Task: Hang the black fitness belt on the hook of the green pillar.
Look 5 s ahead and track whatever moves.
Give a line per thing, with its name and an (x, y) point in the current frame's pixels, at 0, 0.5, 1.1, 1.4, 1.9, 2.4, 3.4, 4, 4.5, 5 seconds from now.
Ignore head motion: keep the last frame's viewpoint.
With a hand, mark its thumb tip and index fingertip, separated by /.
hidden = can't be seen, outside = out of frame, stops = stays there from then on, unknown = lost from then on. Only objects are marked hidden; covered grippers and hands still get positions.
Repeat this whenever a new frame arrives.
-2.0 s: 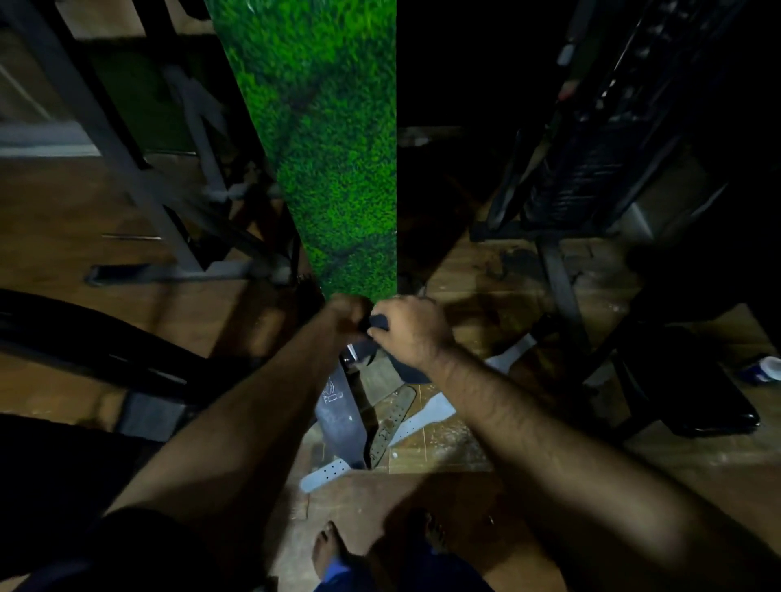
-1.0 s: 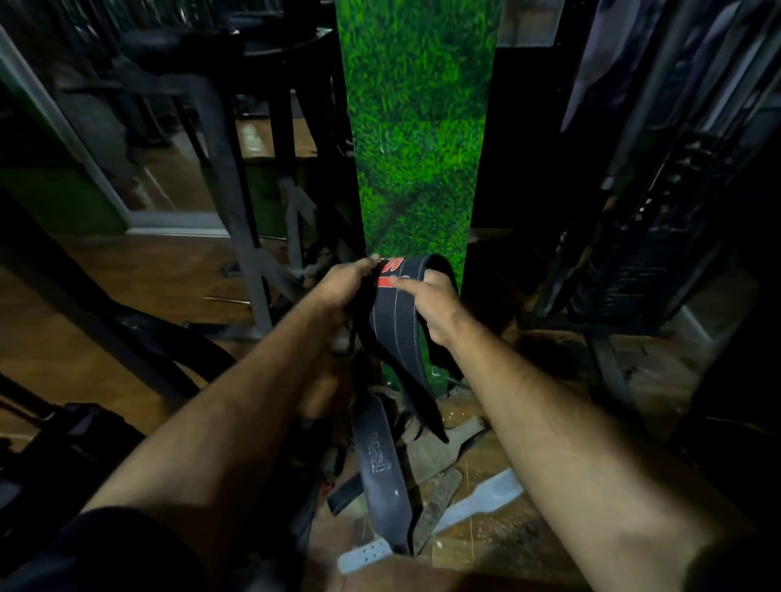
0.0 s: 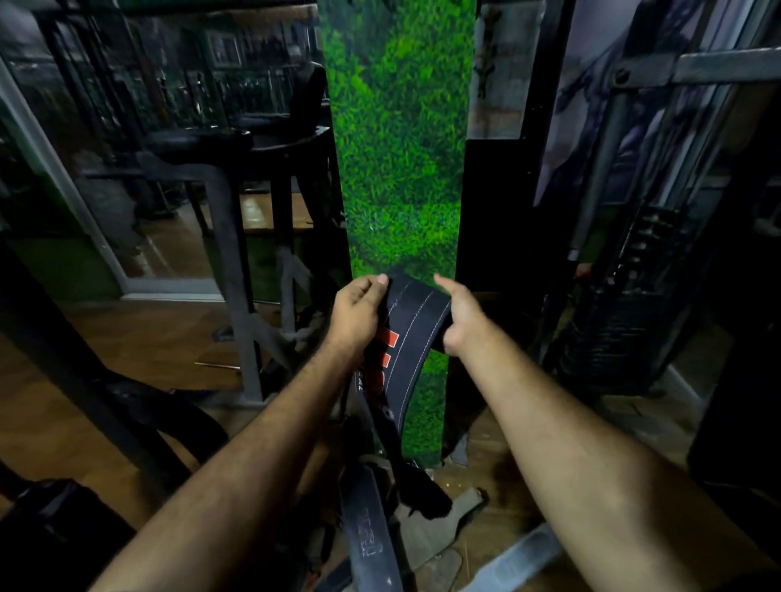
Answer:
black USI belt with red logo: (400, 342) (397, 388) (395, 355) (390, 323) (386, 275) (398, 277) (369, 289) (354, 259) (427, 270) (402, 265)
left hand: (386, 280)/(395, 293) (381, 248)/(383, 266) (353, 188)/(383, 204) (367, 117)/(388, 152) (382, 154)/(369, 200) (374, 179)/(386, 213) (366, 246)/(339, 278) (334, 183)/(342, 195) (390, 41)/(380, 61) (368, 40)/(362, 62)
right hand: (428, 273)/(407, 295) (410, 266)/(403, 291) (414, 162)/(418, 188) (407, 96)/(436, 120) (439, 8)/(463, 43) (454, 30)/(464, 54) (443, 75)/(463, 92) (433, 63)/(430, 84) (443, 22)/(428, 72) (423, 226)/(443, 258)

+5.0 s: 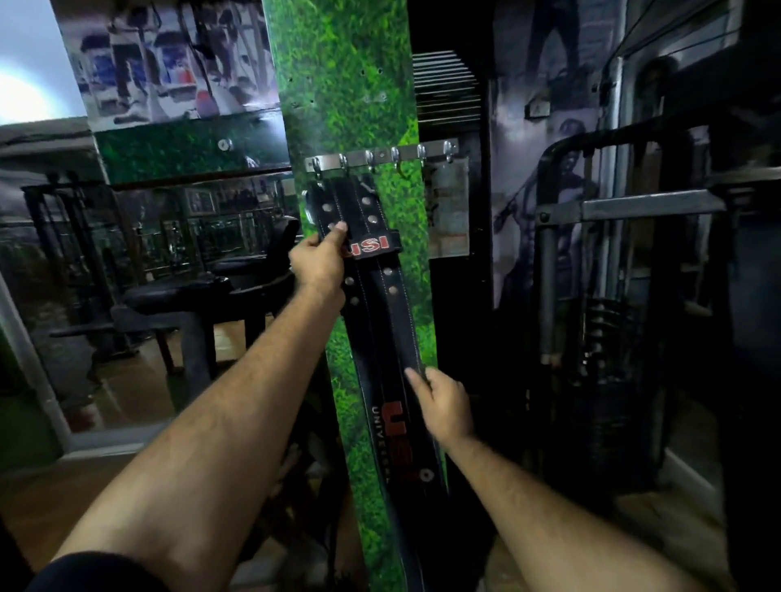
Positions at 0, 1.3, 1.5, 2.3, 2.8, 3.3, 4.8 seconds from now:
black USI belt with red logo: (397, 409) (377, 468) (361, 469) (450, 380) (479, 322) (459, 329) (453, 369)
left hand: (347, 224)/(343, 238) (328, 271)/(323, 274) (332, 276)/(327, 281) (405, 205)/(414, 212) (434, 157)/(439, 171) (440, 204)/(446, 214) (457, 493)/(458, 501)
right hand: (411, 367)/(434, 393) (382, 291)/(372, 315) (367, 251)/(363, 269) (447, 208)/(453, 217) (472, 159)/(472, 171) (472, 210)/(463, 219) (467, 496)/(475, 500)

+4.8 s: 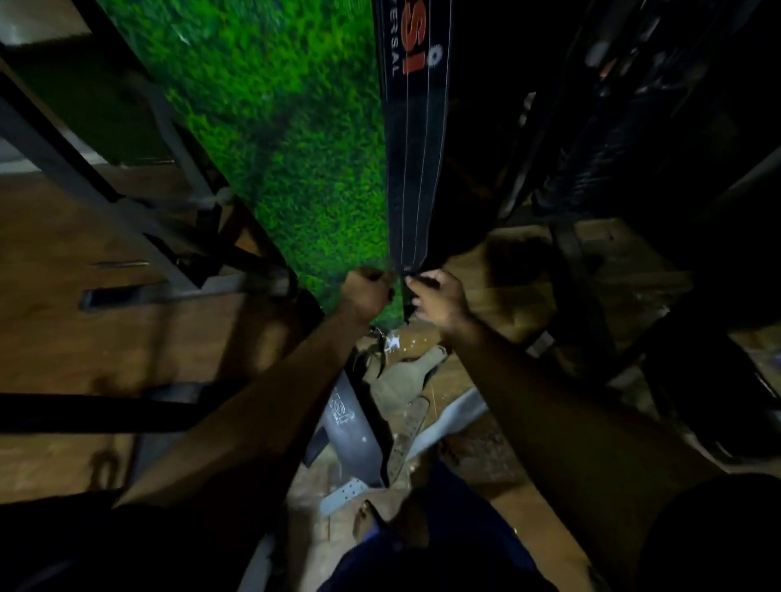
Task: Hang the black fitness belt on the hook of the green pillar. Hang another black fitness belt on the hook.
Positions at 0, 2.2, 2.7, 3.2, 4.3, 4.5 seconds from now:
black USI belt with red logo: (415, 67) hidden outside stops
black Kenstar belt with pale lining: (464, 411) hidden (434, 403) (419, 415) outside (12, 583)

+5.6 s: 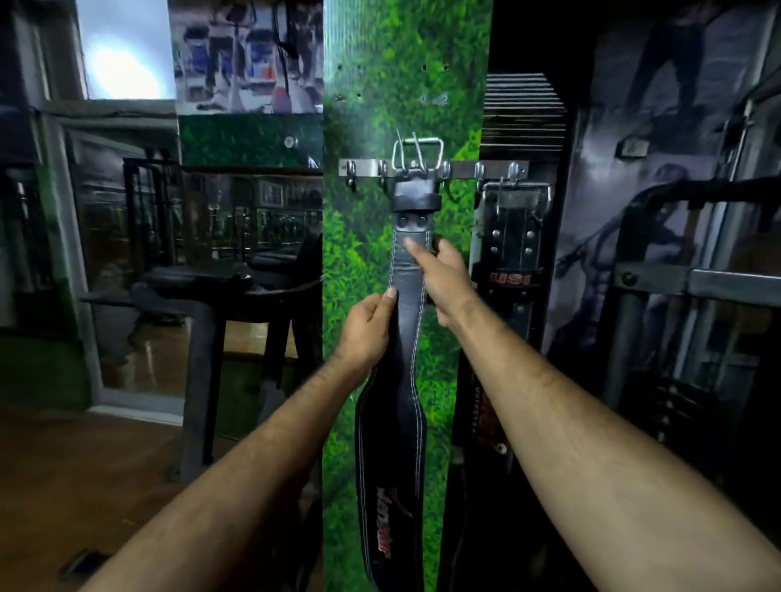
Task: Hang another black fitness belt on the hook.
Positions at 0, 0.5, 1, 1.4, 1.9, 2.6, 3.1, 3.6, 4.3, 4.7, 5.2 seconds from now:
black Kenstar belt with pale lining: (390, 500) (380, 480) (329, 479) (324, 457) (354, 484) (335, 480) (365, 459) (351, 474) (313, 503) (343, 487) (436, 462)
left hand: (395, 284)/(390, 322) (397, 256)/(386, 284) (374, 319)/(355, 348) (336, 353)/(330, 379) (371, 336)/(358, 364) (375, 274)/(371, 309) (368, 213)/(366, 246) (357, 222)/(355, 254) (347, 246)/(333, 280) (389, 222)/(382, 253) (424, 195)/(435, 203)
right hand: (400, 243)/(405, 243) (408, 199)/(411, 220) (419, 221)/(416, 236) (431, 221)/(423, 234) (411, 226)/(413, 250) (402, 234)/(395, 256) (379, 300)/(386, 319) (371, 267)/(369, 302) (382, 272)/(381, 290) (420, 205)/(420, 204) (446, 223)/(453, 210)

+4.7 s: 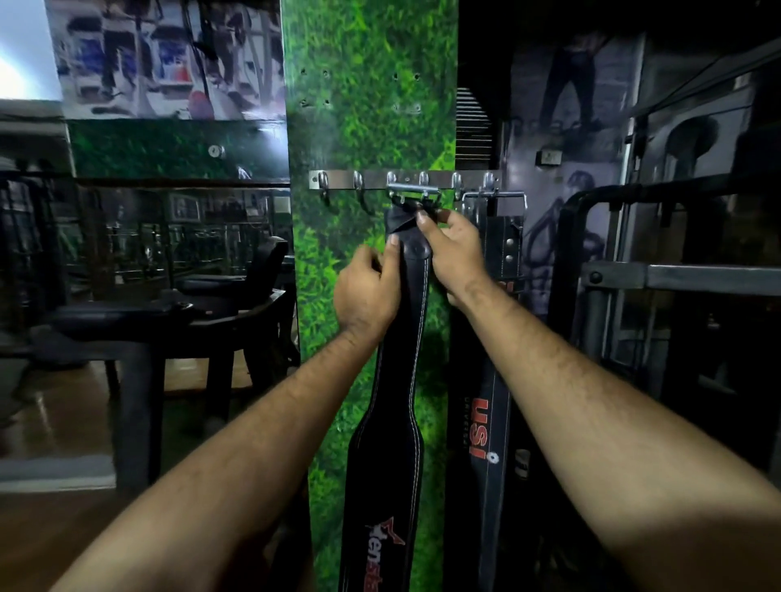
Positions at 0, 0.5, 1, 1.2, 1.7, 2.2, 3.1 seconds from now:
black Kenstar belt with pale lining: (381, 543) (440, 503) (446, 479) (430, 479) (435, 492) (439, 477) (415, 458)
left hand: (393, 238)/(384, 272) (417, 207)/(427, 215) (449, 197)/(446, 230) (440, 189)/(444, 218) (445, 237)/(438, 240) (444, 383)/(444, 392) (421, 533)/(419, 557)
right hand: (420, 218)/(419, 217) (440, 235)/(444, 221) (468, 206)/(471, 228) (469, 202)/(473, 224) (469, 253)/(479, 241) (458, 385)/(459, 401) (436, 518)/(448, 530)

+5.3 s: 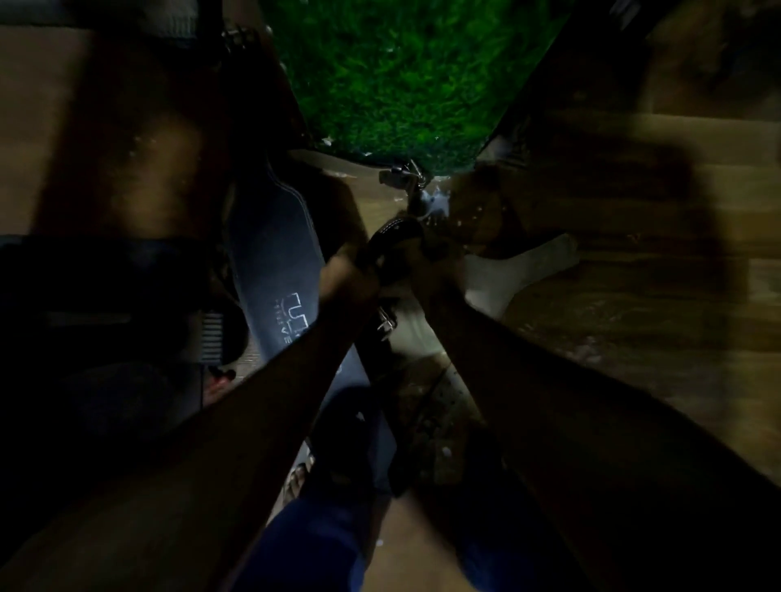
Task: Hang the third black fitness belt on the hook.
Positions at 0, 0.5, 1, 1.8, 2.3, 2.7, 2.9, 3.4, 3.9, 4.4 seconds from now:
black Iron Blast belt with tan lining: (384, 238) (402, 257) hidden hidden hidden hidden hidden hidden hidden hidden

